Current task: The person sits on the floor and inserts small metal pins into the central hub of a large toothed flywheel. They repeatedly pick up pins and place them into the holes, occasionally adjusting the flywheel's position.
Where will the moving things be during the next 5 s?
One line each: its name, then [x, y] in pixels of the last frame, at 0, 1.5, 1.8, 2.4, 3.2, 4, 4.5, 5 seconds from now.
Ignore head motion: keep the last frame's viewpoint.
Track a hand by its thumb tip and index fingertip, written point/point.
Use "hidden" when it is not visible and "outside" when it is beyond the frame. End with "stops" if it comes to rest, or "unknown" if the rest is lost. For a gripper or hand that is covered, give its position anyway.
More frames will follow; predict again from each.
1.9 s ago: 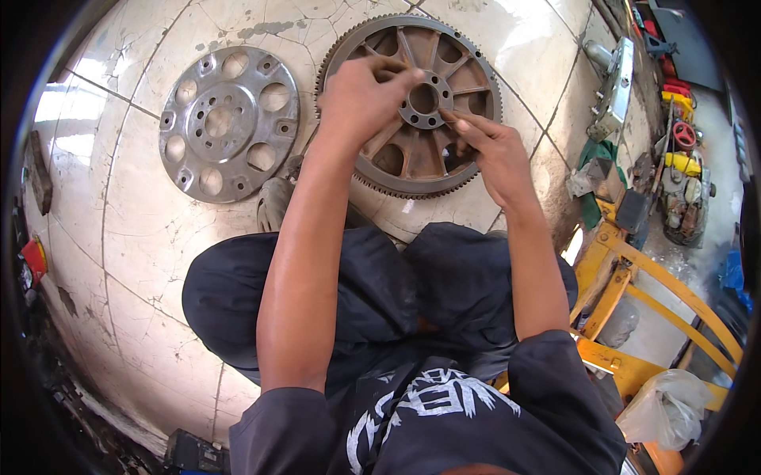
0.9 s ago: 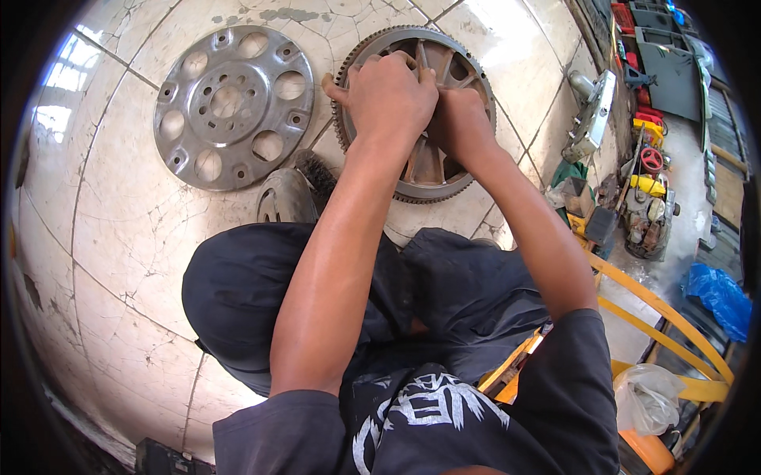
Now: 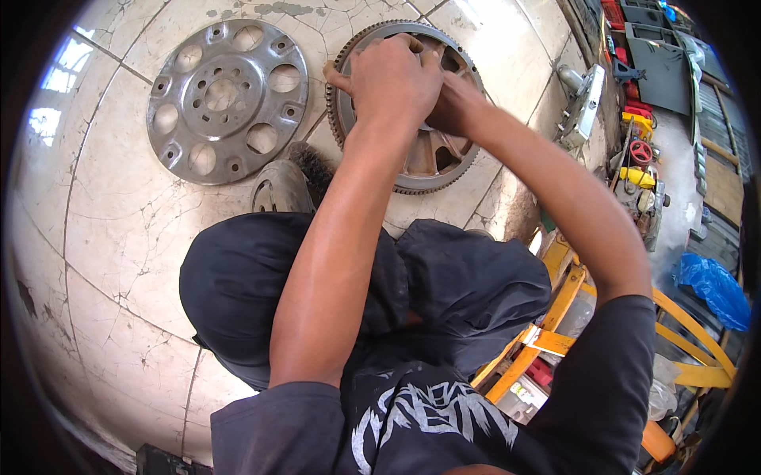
small folded brown sandpaper piece: hidden [483, 143] [463, 101] [448, 104] [446, 109] [436, 111] [440, 108] [405, 90]
left hand: [430, 55]/[411, 53] [437, 89]/[427, 80] [459, 97]/[450, 92] [429, 88]/[423, 80] [432, 104]/[426, 82] [434, 114]/[437, 97] [390, 91]/[378, 67] [391, 108]/[373, 83]
right hand: [412, 100]/[408, 96] [487, 141]/[473, 143] [473, 119]/[460, 113] [479, 117]/[475, 93] [454, 119]/[456, 105] [442, 114]/[430, 110] [439, 111]/[443, 105] [416, 91]/[406, 85]

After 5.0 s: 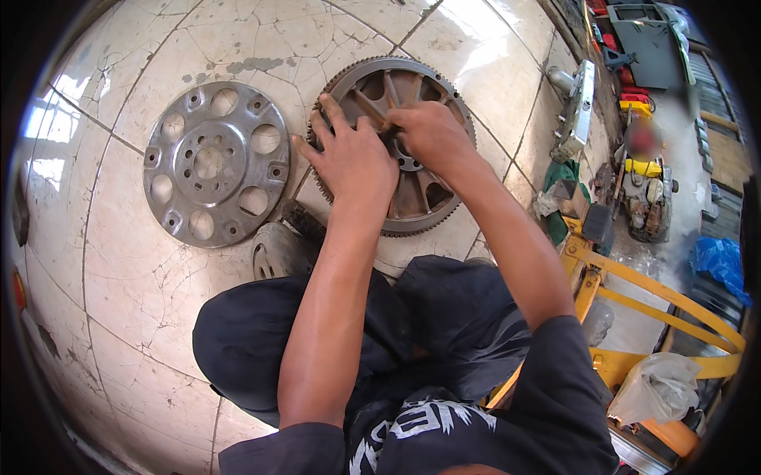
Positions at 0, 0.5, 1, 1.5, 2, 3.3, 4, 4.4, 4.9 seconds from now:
small folded brown sandpaper piece: [390, 131] [397, 123] [395, 128] [392, 129] hidden hidden hidden [395, 129] [371, 132]
left hand: [378, 151]/[358, 127] [378, 146]/[359, 123] [380, 136]/[356, 113] [353, 106]/[320, 92] [363, 99]/[326, 84] [370, 93]/[339, 79] [398, 98]/[372, 85] [412, 146]/[377, 113] [361, 127]/[379, 116]
right hand: [401, 131]/[391, 126] [392, 127]/[399, 122] [401, 136]/[412, 137] [393, 133]/[409, 137] [403, 131]/[412, 130] [388, 133]/[401, 143] [397, 118]/[393, 144] [445, 203]/[444, 194] [418, 166]/[414, 160]

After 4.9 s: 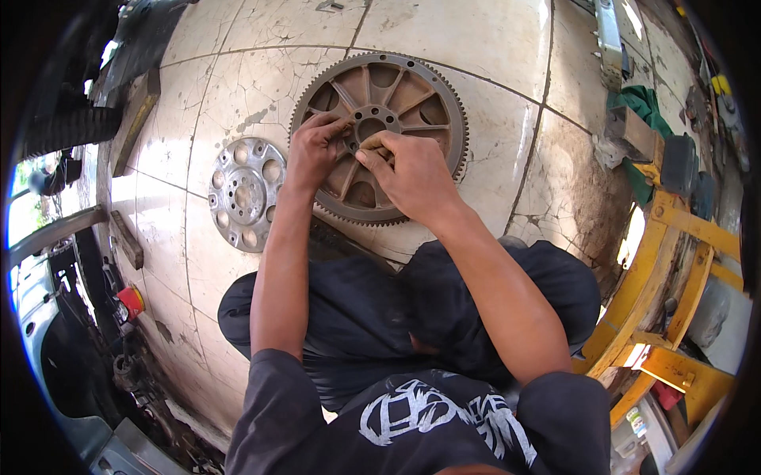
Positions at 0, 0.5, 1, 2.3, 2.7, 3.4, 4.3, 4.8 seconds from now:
left hand: [340, 133]/[351, 118] [354, 140]/[358, 121] [349, 135]/[339, 130] [356, 121]/[334, 133] [352, 133]/[344, 128] [343, 135]/[341, 126] [363, 134]/[360, 128] [352, 129]/[345, 134]
right hand: [363, 156]/[372, 149] [390, 137]/[400, 130] [417, 108]/[431, 91] [399, 110]/[414, 99] [419, 111]/[440, 89] [411, 112]/[438, 86] [425, 108]/[451, 82] [415, 107]/[442, 84]

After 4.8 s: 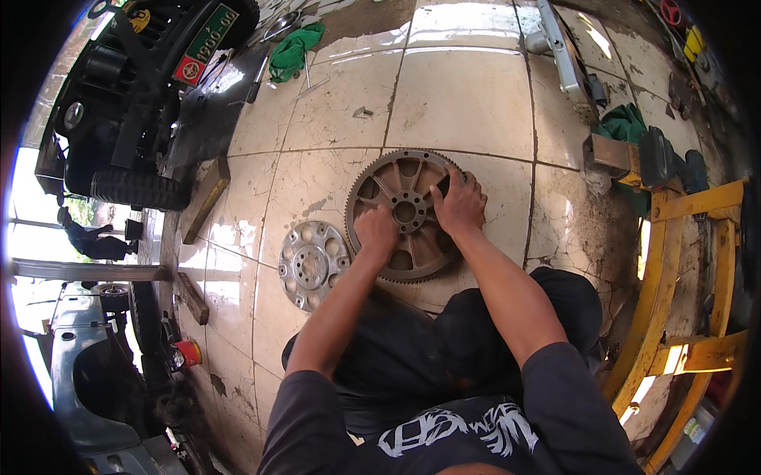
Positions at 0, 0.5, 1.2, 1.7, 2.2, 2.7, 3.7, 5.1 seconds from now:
small folded brown sandpaper piece: hidden hidden hidden [382, 206] [367, 215] [389, 208] [394, 218] [390, 203]
left hand: [391, 212]/[386, 217] [389, 214]/[381, 214] [397, 199]/[394, 215] [375, 210]/[376, 209] [356, 213]/[370, 223] [387, 220]/[390, 211] [388, 214]/[388, 212] [382, 210]/[393, 206]
right hand: [436, 189]/[453, 166] [435, 185]/[453, 165] [445, 183]/[463, 162] [436, 185]/[456, 166] [409, 195]/[415, 173] [393, 210]/[389, 200] [394, 206]/[391, 218] [418, 170]/[424, 187]

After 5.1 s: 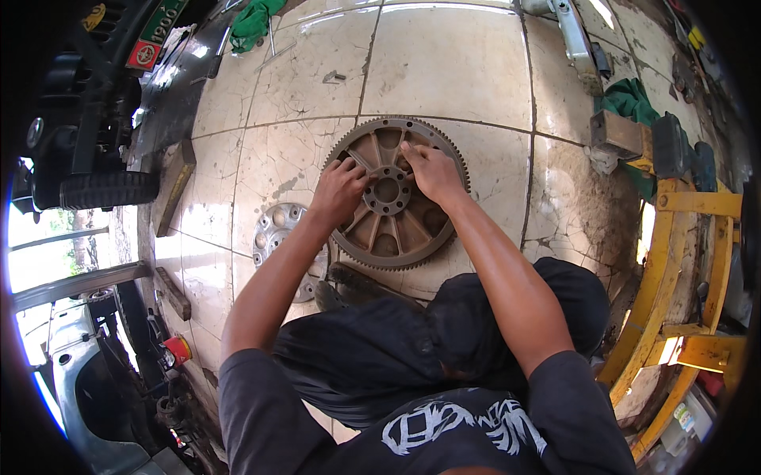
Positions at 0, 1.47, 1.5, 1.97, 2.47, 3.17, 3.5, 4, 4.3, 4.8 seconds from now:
small folded brown sandpaper piece: [370, 178] [377, 182] [377, 182] [371, 177] [372, 181] [384, 181] hidden hidden hidden [336, 170]
left hand: [361, 187]/[373, 181] [374, 176]/[369, 176] [374, 175]/[369, 176] [372, 173]/[357, 186] [366, 176]/[363, 176] [384, 181]/[376, 184] [380, 168]/[375, 164] [388, 163]/[386, 166] [384, 169]/[381, 172] [329, 173]/[331, 168]
right hand: [400, 142]/[407, 160] [409, 135]/[414, 146] [408, 135]/[413, 146] [406, 134]/[410, 146] [413, 139]/[420, 147] [421, 153]/[426, 150] [418, 151]/[423, 148] [427, 147]/[432, 137] [428, 151]/[431, 141] [416, 154]/[420, 145]

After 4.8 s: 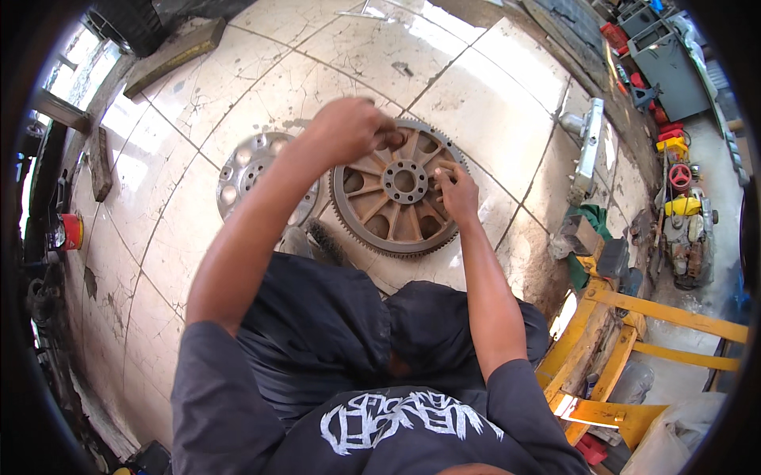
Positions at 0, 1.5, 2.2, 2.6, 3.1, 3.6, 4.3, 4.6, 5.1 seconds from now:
small folded brown sandpaper piece: [394, 139] [418, 187] [426, 188] [419, 187] [415, 189] [403, 188] [398, 186] stops
left hand: [388, 137]/[387, 135] [416, 185]/[412, 183] [417, 194]/[412, 181] [413, 187]/[413, 179] [411, 189]/[408, 178] [401, 182]/[394, 181] [398, 184]/[395, 176] [398, 187]/[397, 179] [398, 186]/[393, 185]
right hand: [436, 168]/[439, 164] [419, 193]/[426, 180] [421, 196]/[425, 179] [420, 192]/[423, 180] [413, 194]/[411, 190] [401, 193]/[396, 190] [397, 191]/[390, 190] [400, 192]/[385, 197] [391, 198]/[390, 198]

